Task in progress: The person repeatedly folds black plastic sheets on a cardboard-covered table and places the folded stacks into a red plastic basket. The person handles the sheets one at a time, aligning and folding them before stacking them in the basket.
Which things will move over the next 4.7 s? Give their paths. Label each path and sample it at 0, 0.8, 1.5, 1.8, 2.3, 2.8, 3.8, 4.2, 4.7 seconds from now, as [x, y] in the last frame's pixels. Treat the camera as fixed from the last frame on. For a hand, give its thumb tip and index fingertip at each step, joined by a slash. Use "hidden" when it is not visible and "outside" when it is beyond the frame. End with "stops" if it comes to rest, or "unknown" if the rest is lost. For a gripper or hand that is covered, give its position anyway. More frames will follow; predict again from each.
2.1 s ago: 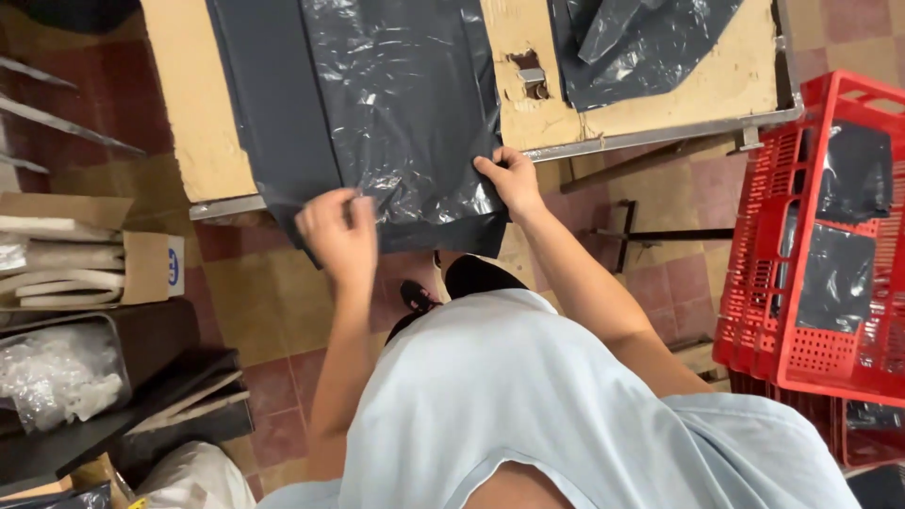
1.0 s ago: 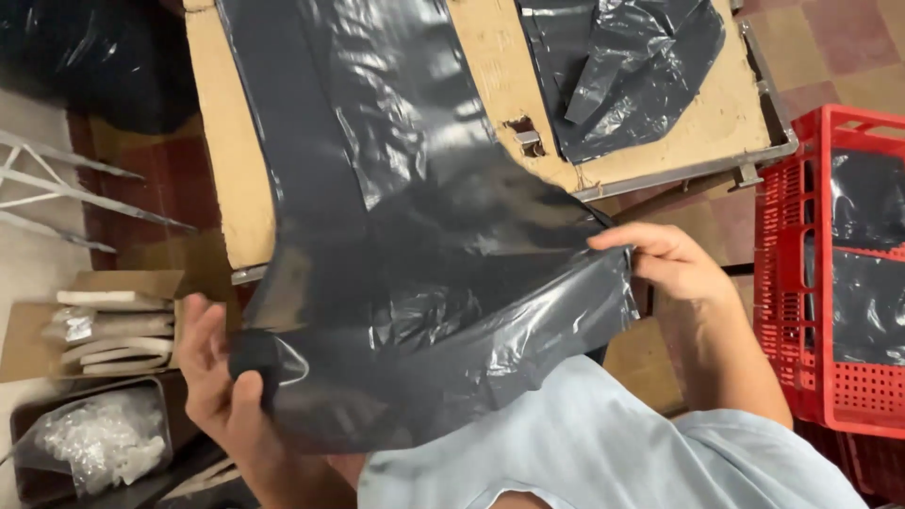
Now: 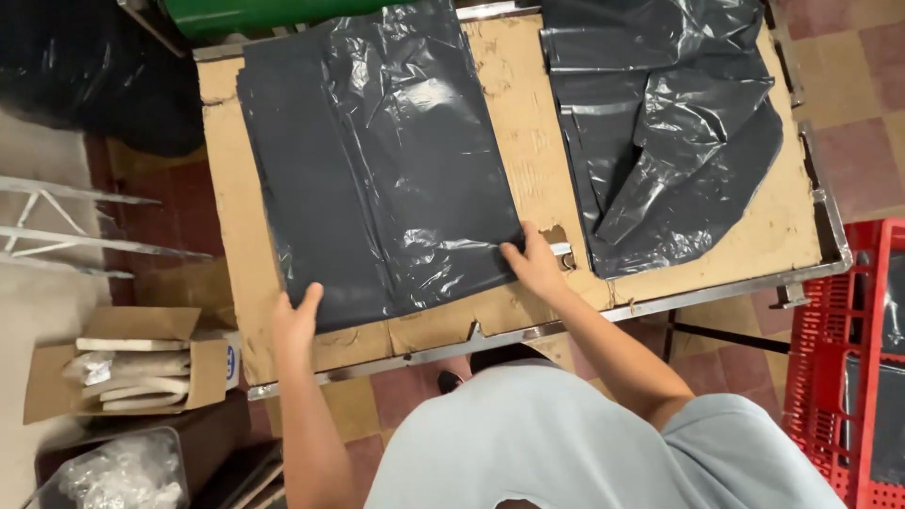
black plastic sheet: [379, 167] [387, 199] [383, 203] [385, 253] [395, 259] [395, 264] [399, 276] [402, 271] [358, 284]
black plastic sheet: [662, 127] [662, 127] [662, 127] [662, 127] [662, 127] [662, 127] [662, 127] [662, 127] [595, 104]
left hand: [319, 286]/[290, 296] [395, 210]/[379, 176] [313, 151]/[349, 160] [250, 219]/[305, 204] [313, 344]/[308, 294] [311, 373]/[316, 363] [371, 396]/[353, 396] [343, 295]/[335, 283] [573, 196]/[565, 189]
right hand: [505, 247]/[512, 228] [433, 148]/[420, 115] [432, 86]/[437, 78] [496, 248]/[481, 218] [504, 269]/[485, 247] [516, 306]/[498, 303] [386, 372]/[376, 350] [441, 312]/[437, 306] [780, 169]/[793, 161]

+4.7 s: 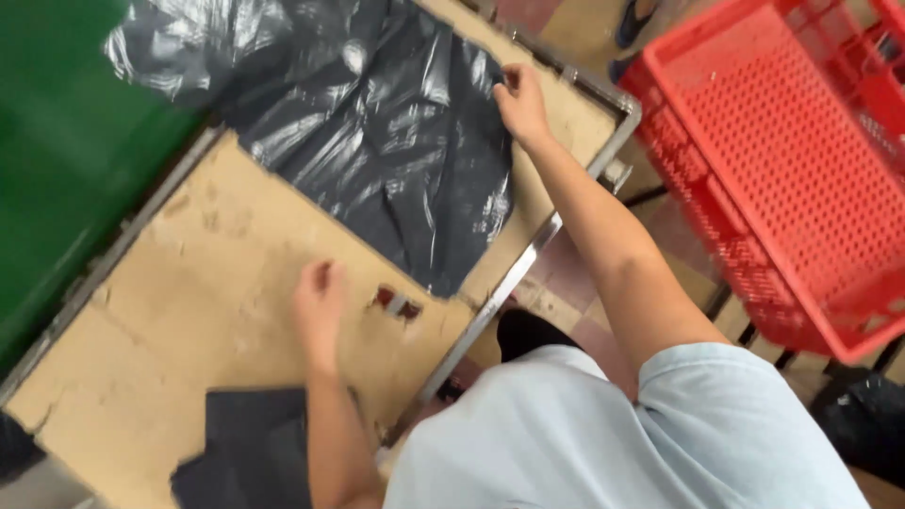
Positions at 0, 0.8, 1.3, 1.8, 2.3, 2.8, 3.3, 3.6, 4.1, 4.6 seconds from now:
black plastic sheet: [361, 120] [429, 86] [441, 176] [464, 208] [598, 357] [348, 130] [334, 103] [340, 106] [386, 172] [402, 164]
left hand: [337, 270]/[332, 264] [465, 185]/[468, 186] [498, 244]/[506, 234] [427, 317]/[423, 297] outside/[532, 490] [225, 200]/[239, 208] [341, 128]/[328, 124] [256, 156]/[328, 131] [307, 232]/[290, 232] [407, 194]/[357, 174]
right hand: [498, 86]/[502, 70] [483, 91]/[483, 94] [529, 114]/[533, 104] [514, 128]/[507, 118] [703, 201]/[689, 192] [370, 20]/[381, 20] [335, 30]/[322, 10] [331, 26]/[320, 4] [496, 158]/[487, 147] [384, 179]/[371, 126]

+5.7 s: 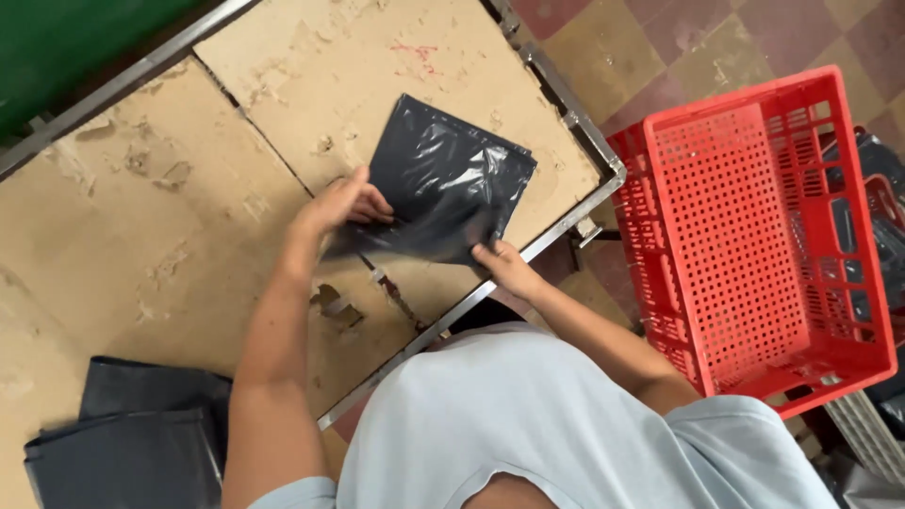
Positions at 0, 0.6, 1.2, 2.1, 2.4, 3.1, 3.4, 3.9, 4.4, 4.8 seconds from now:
black plastic sheet: [130, 441] [130, 441] [170, 425] hidden hidden hidden hidden hidden hidden hidden
black plastic sheet: [438, 184] [455, 181] [400, 219] [126, 458] [156, 437] [163, 414] [194, 422] [548, 228] [690, 236] [709, 236]
left hand: [361, 167]/[389, 210] [400, 161]/[376, 155] outside [22, 508]/[23, 499] [60, 476]/[46, 480] [123, 403]/[65, 395] [157, 401]/[134, 385] [466, 268]/[457, 251] [316, 229]/[323, 230] [12, 217]/[63, 210]
right hand: [469, 247]/[474, 265] [517, 182]/[533, 160] [415, 200]/[421, 197] [93, 472]/[110, 478] [143, 439]/[145, 408] outside [178, 418]/[165, 345] [622, 257]/[632, 242] [729, 267]/[738, 267] [354, 58]/[337, 65]

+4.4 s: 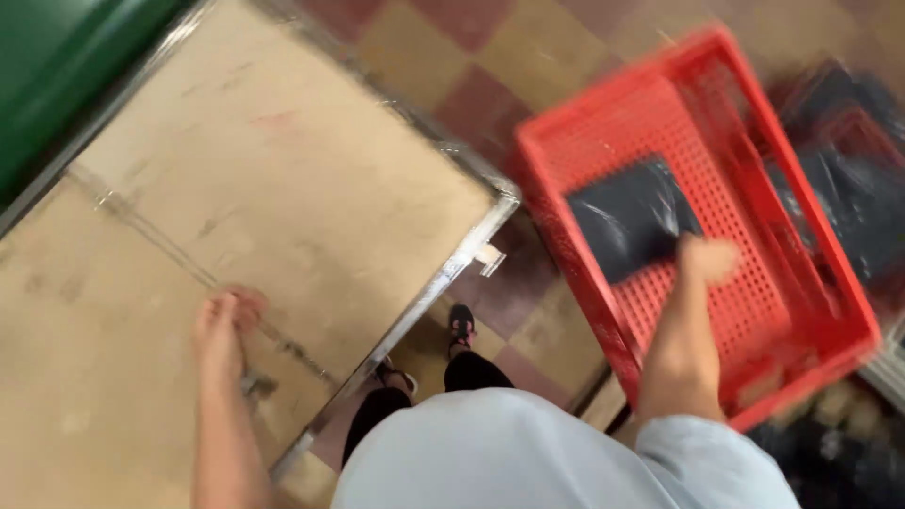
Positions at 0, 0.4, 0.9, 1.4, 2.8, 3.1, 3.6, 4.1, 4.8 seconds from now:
black plastic sheet: hidden hidden outside outside outside outside [22, 426] outside outside
black plastic sheet: hidden hidden outside [270, 111] [345, 150] stops
left hand: [234, 298]/[243, 298] outside outside outside outside outside outside outside outside
right hand: [677, 240]/[687, 238] [222, 133]/[216, 142] [60, 30]/[133, 69] [258, 298]/[260, 307] outside [39, 499]/[45, 495] [61, 337]/[58, 311] [40, 344]/[54, 315] [193, 457]/[173, 444]

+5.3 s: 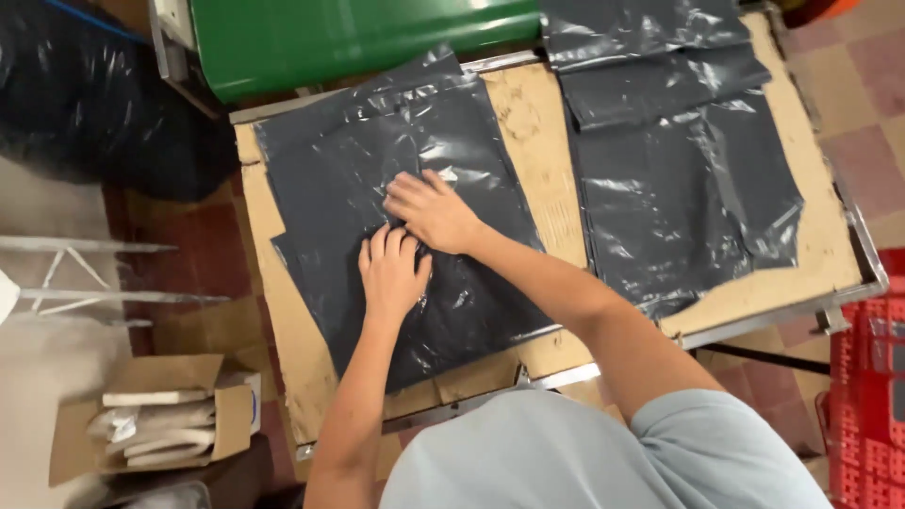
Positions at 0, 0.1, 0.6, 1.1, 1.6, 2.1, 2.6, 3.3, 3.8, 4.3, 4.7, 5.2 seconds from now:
black plastic sheet: [403, 226] [403, 218] [400, 201] [408, 206] [411, 221] [435, 283] [448, 292] [437, 287] [433, 290] [468, 334] [471, 300] [457, 293]
black plastic sheet: [672, 156] [672, 156] [672, 156] [672, 156] [672, 156] [672, 156] [672, 156] [672, 156] [672, 156] [672, 156] [672, 156] [613, 159]
left hand: [428, 264]/[413, 245] [423, 247]/[413, 233] [411, 215]/[406, 206] [421, 202]/[406, 174] [386, 185]/[403, 189] [265, 264]/[299, 241] [362, 254]/[331, 239] [393, 397]/[388, 373] [400, 395]/[377, 380] [440, 349]/[437, 346] [402, 290]/[387, 297] [671, 294]/[664, 263]
right hand: [410, 211]/[398, 187] [400, 183]/[385, 156] [380, 158]/[380, 140] [420, 75]/[440, 35] [446, 123]/[447, 104] [524, 261]/[525, 259] [498, 277]/[486, 258] [540, 362]/[532, 322] [530, 305]/[540, 298] [489, 403]/[479, 395] [520, 336]/[512, 333] [804, 214]/[813, 208]

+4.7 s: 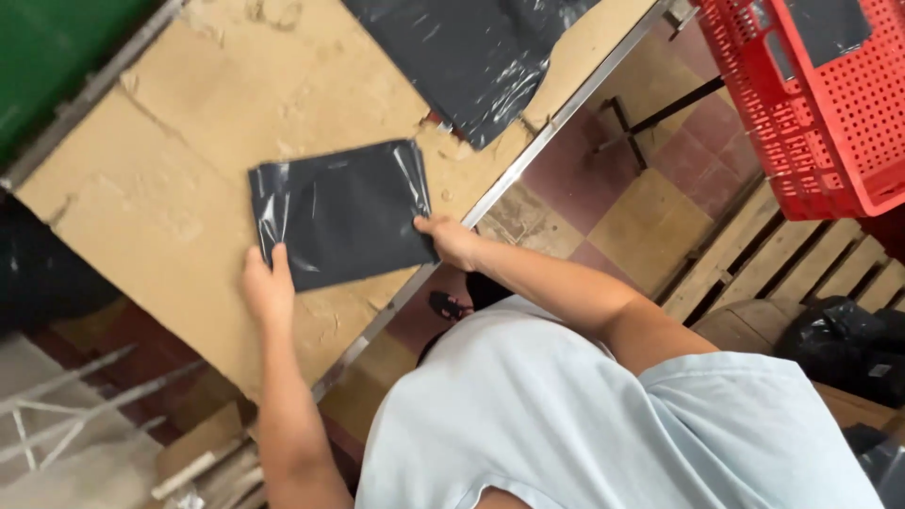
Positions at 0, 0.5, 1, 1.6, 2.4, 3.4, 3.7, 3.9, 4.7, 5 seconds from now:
black plastic sheet: [342, 215] [310, 217] stops
black plastic sheet: [460, 57] outside outside outside outside outside outside outside outside outside
left hand: [276, 246]/[268, 261] [488, 86]/[463, 60] outside [488, 69]/[478, 49] outside/[513, 4] outside outside outside [460, 126]/[450, 95] [461, 156]/[469, 136]
right hand: [407, 218]/[406, 221] outside outside outside outside outside outside outside outside outside

